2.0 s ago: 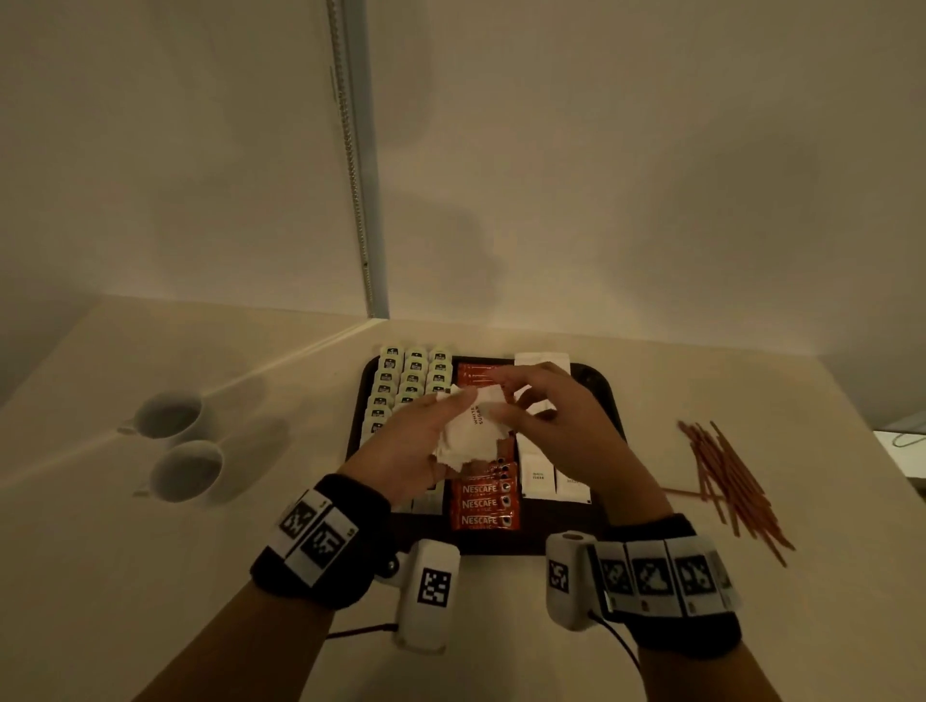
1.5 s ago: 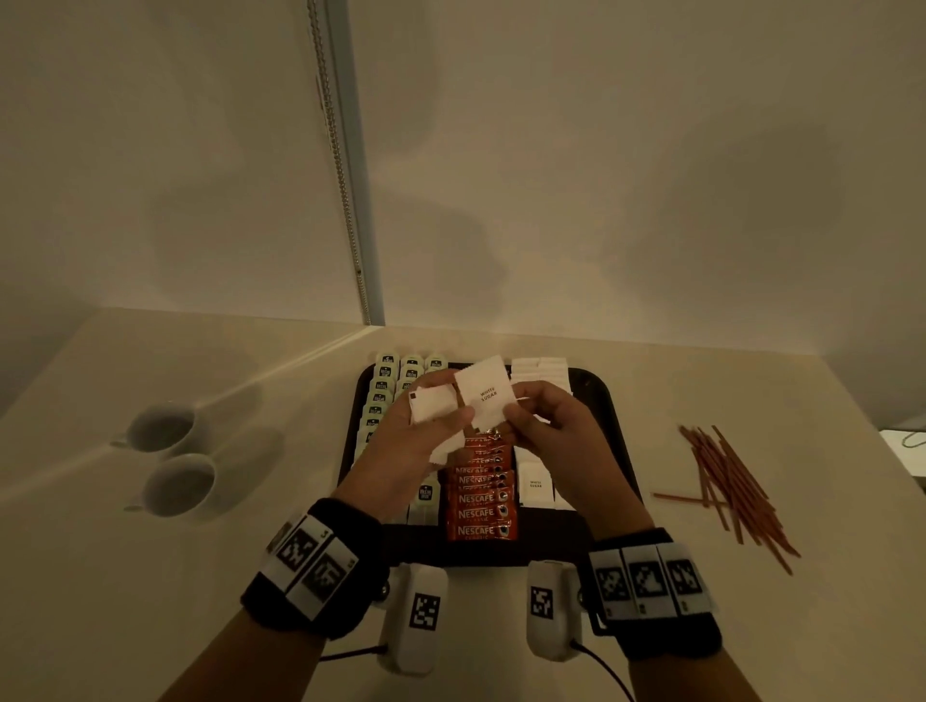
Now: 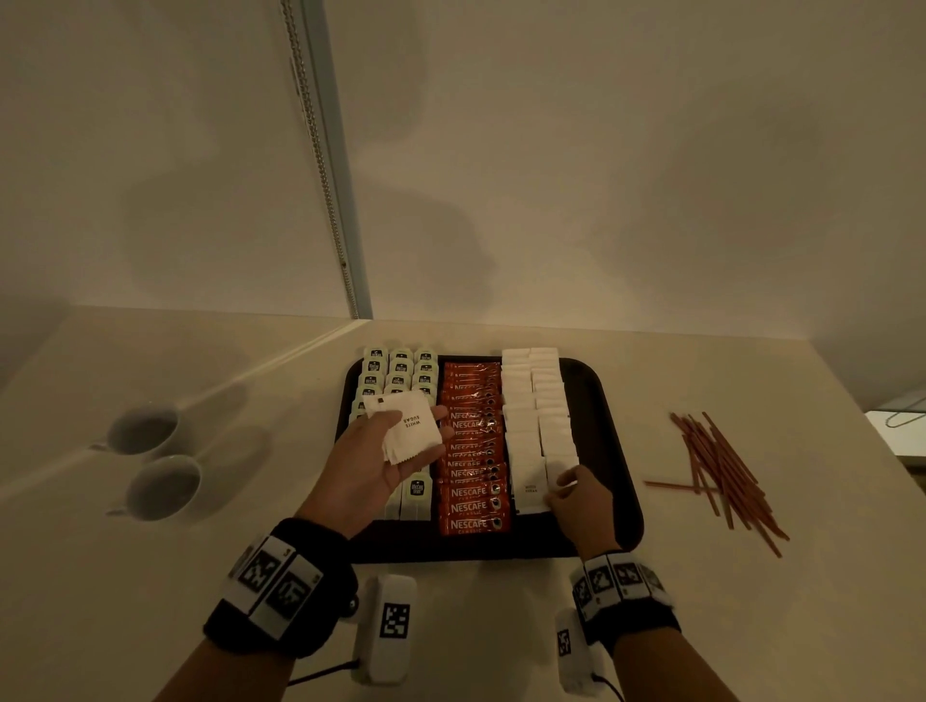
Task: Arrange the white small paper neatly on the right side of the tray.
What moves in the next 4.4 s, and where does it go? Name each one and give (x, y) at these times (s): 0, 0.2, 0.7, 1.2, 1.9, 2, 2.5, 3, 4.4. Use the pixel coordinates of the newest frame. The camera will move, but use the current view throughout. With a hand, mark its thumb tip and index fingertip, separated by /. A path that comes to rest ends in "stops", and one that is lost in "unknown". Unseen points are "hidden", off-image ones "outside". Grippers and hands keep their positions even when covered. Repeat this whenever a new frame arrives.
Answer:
small stack of white paper sachets: (396, 424) (393, 413) (403, 397) (416, 390) (415, 414) (415, 414) (407, 394) (378, 387) (387, 407)
white paper sachet: hidden (426, 423) (461, 383) (470, 402) (569, 489) (567, 488) hidden hidden hidden
white paper sachet: hidden hidden hidden hidden hidden hidden (442, 407) (436, 384) (563, 479)
left hand: (401, 409)/(424, 393) (410, 408)/(418, 396) (453, 410)/(443, 378) (456, 398)/(451, 376) (405, 384)/(432, 380) (403, 387)/(432, 385) (429, 393)/(439, 386) (428, 399)/(415, 375) (387, 408)/(396, 386)
right hand: (550, 492)/(559, 485) (529, 464)/(540, 458) (480, 394)/(478, 394) (490, 406)/(479, 399) (586, 495)/(589, 485) (584, 493)/(587, 484) (516, 407)/(513, 405) (453, 404)/(448, 392) (545, 505)/(553, 497)

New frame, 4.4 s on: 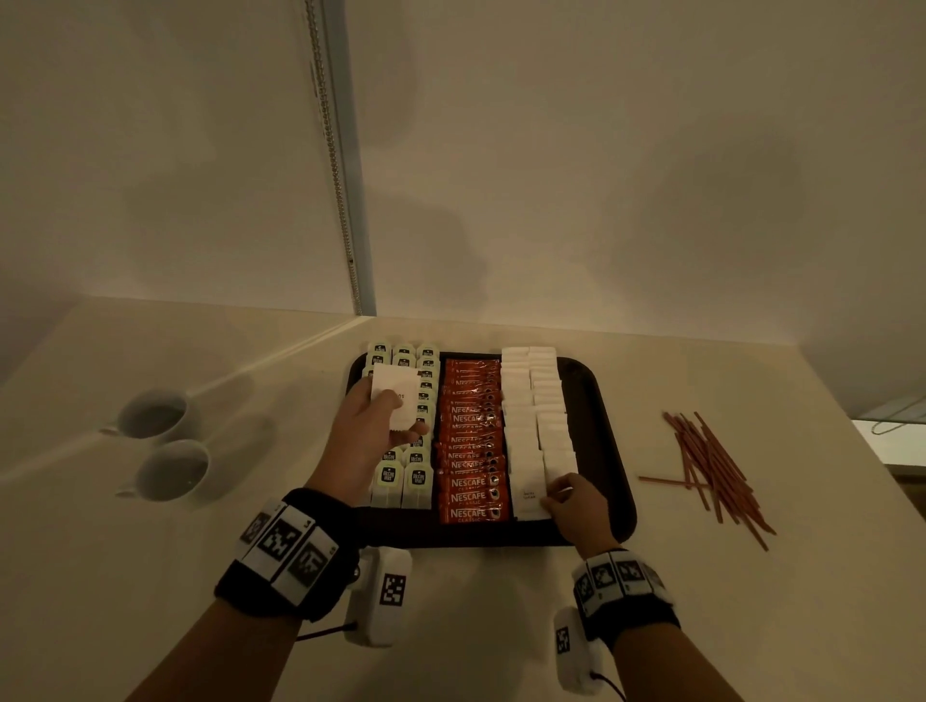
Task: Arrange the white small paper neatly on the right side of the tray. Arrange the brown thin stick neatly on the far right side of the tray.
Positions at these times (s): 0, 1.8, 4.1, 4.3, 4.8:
small stack of white paper sachets: (395, 394) hidden (569, 502) stops
bundle of brown thin sticks: (710, 463) (710, 463) hidden (595, 196) (450, 270)

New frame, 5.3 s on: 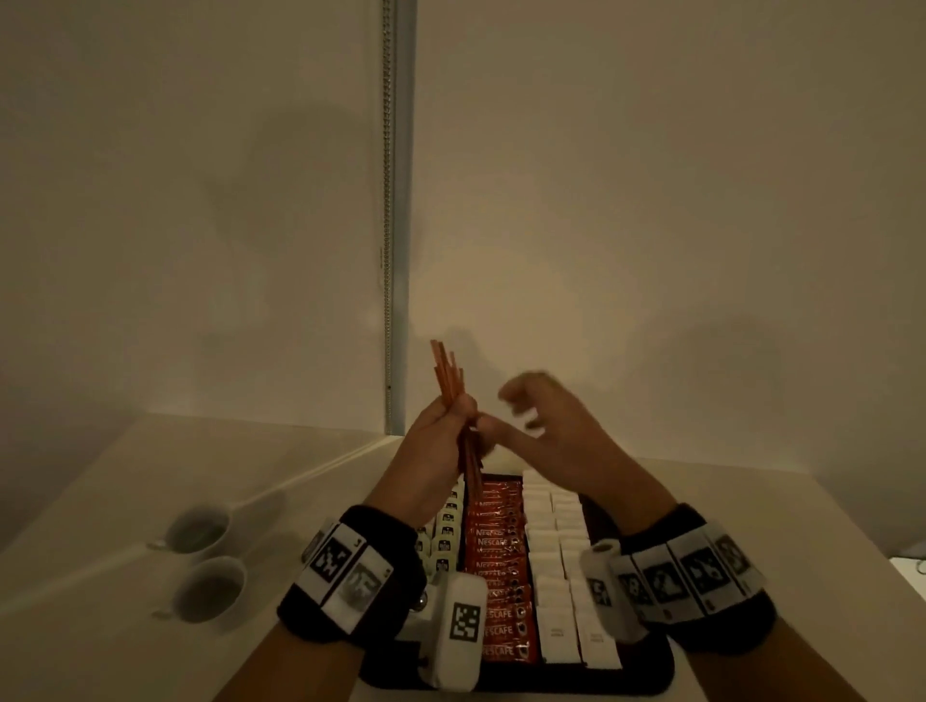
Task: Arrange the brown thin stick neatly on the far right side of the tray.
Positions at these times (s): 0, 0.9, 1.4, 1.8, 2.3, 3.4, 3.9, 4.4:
bundle of brown thin sticks: (460, 410) (490, 476) (501, 468) (509, 459) (527, 451) hidden hidden hidden
left hand: (473, 393)/(490, 412) (508, 420)/(527, 422) (520, 449)/(525, 453) (526, 442)/(536, 445) (542, 439)/(549, 451) unknown
right hand: (480, 418)/(491, 399) (479, 537)/(452, 398) (508, 558)/(467, 399) (507, 538)/(476, 398) (517, 398)/(502, 407) unknown

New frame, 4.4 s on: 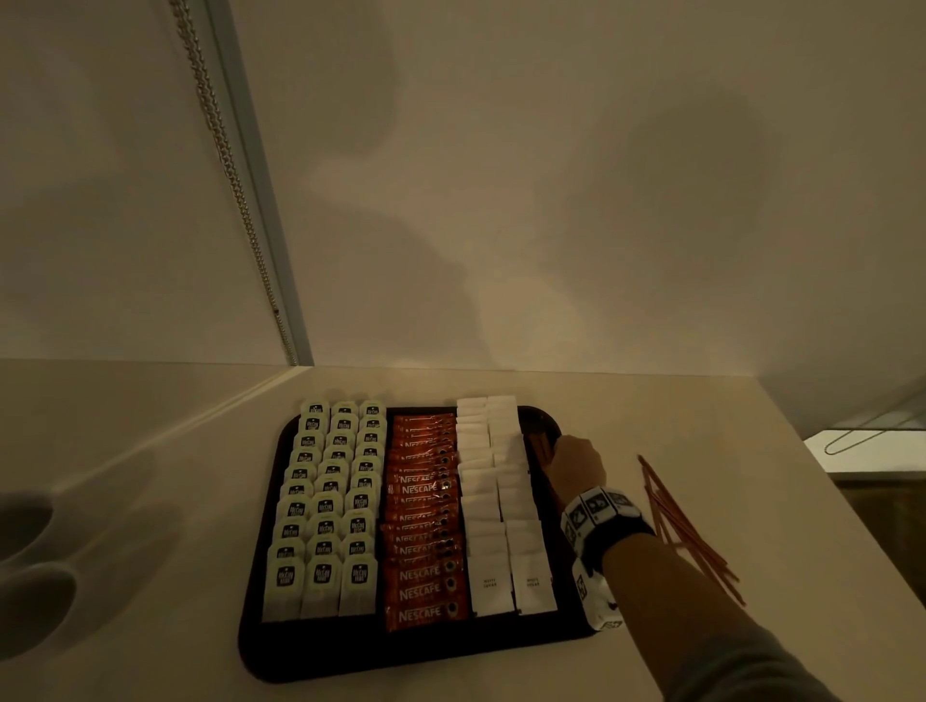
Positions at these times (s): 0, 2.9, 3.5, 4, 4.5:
bundle of brown thin sticks: (687, 531) hidden (407, 353) (322, 356) (363, 461)

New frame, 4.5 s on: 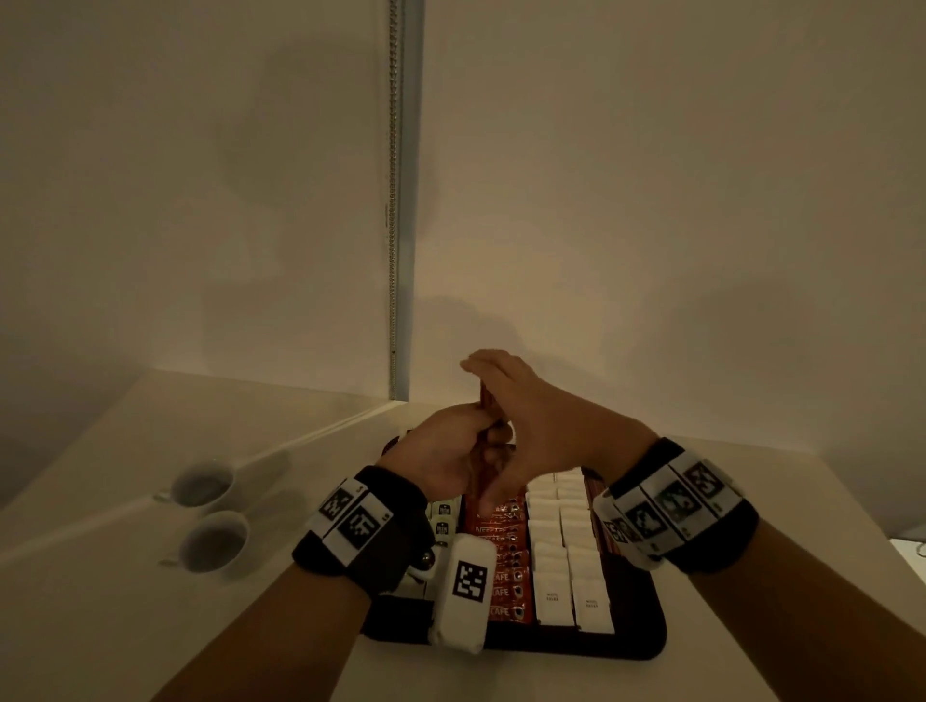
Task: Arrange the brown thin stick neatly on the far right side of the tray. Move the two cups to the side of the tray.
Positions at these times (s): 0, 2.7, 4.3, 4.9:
bundle of brown thin sticks: (488, 431) hidden (613, 521) (613, 521)

